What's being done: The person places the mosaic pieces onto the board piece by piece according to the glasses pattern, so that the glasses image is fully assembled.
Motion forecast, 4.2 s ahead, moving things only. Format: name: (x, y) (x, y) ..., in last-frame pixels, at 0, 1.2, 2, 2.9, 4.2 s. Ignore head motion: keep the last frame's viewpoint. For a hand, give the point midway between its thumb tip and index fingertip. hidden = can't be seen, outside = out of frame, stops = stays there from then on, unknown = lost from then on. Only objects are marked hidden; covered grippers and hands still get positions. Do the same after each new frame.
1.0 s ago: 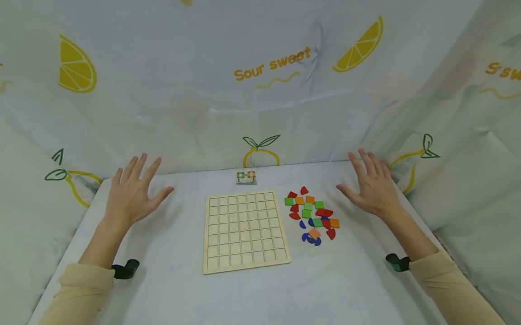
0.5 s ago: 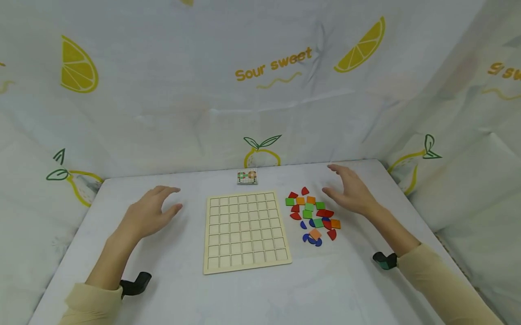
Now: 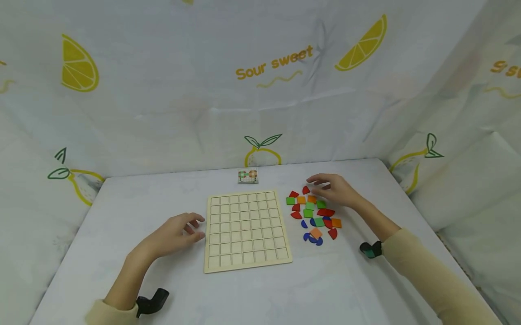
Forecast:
red quarter-circle tile: (305, 190) (302, 183) (286, 185) (276, 191) (272, 203)
left hand: (210, 231) (214, 242) stops
right hand: (316, 187) (309, 185) (292, 186) (279, 189) (279, 199)

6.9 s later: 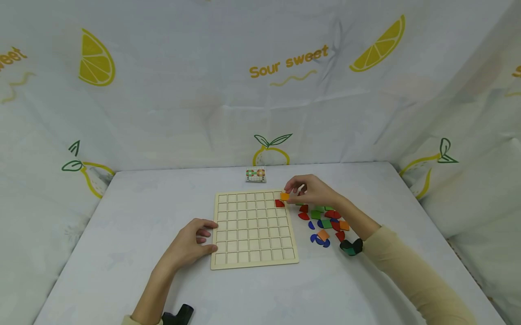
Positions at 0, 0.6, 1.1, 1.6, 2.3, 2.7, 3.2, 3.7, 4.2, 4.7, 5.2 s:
orange square tile: (285, 197) (270, 203) stops
red quarter-circle tile: (304, 209) (304, 209) (304, 209) (304, 209) (304, 209) (304, 208) (303, 205) (288, 201) (268, 200) (261, 205) (261, 205)
right hand: (293, 198) (277, 204) (278, 204) (288, 199) (309, 207) (310, 209) (309, 207) (294, 203) (275, 202) (267, 206) (268, 206)

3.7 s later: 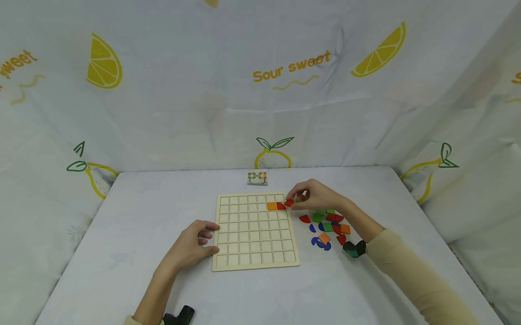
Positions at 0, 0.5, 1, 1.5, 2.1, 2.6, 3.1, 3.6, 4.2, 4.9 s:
red quarter-circle tile: (289, 203) (269, 203) (263, 207) stops
orange square tile: (321, 203) (321, 203) (321, 203) (321, 203) (321, 203) (321, 203) (321, 204) (321, 199) (320, 196) (295, 201)
right hand: (296, 206) (276, 204) (269, 208) (269, 209) (282, 198) (305, 196) (325, 202) (327, 200) (327, 198) (302, 203)

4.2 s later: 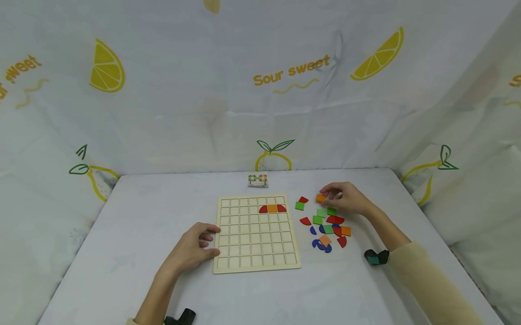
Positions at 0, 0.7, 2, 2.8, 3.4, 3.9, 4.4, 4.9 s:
orange square tile: (321, 198) (295, 203) (264, 217) stops
right hand: (327, 200) (302, 206) (269, 220) (278, 216) (305, 204) (309, 202) stops

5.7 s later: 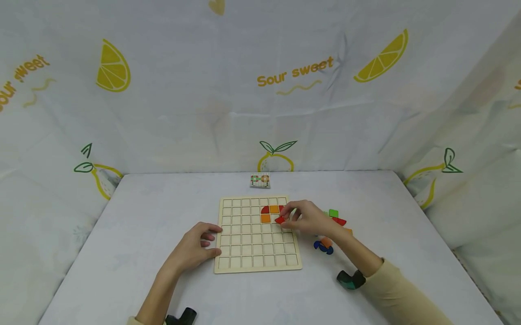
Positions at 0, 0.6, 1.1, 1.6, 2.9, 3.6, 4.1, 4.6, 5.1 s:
red quarter-circle tile: (280, 220) (272, 227) (269, 227) stops
light orange square tile: (326, 242) (326, 242) (326, 242) (326, 242) (326, 242) (327, 243) (328, 243) (326, 240) (311, 230)
right hand: (287, 224) (280, 231) (275, 232) (274, 231) (313, 230) (334, 244) (335, 245) (334, 243) (319, 233)

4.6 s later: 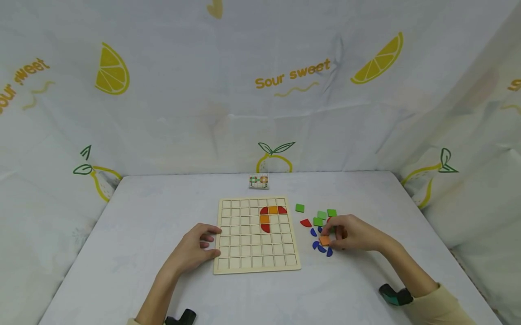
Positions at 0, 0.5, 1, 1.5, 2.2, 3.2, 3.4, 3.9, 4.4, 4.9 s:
light orange square tile: (325, 240) (310, 230) (286, 226) (275, 228) stops
right hand: (332, 243) (318, 233) (293, 229) (283, 230) (273, 234) (306, 220) (318, 219) (339, 220) (346, 221) (346, 222)

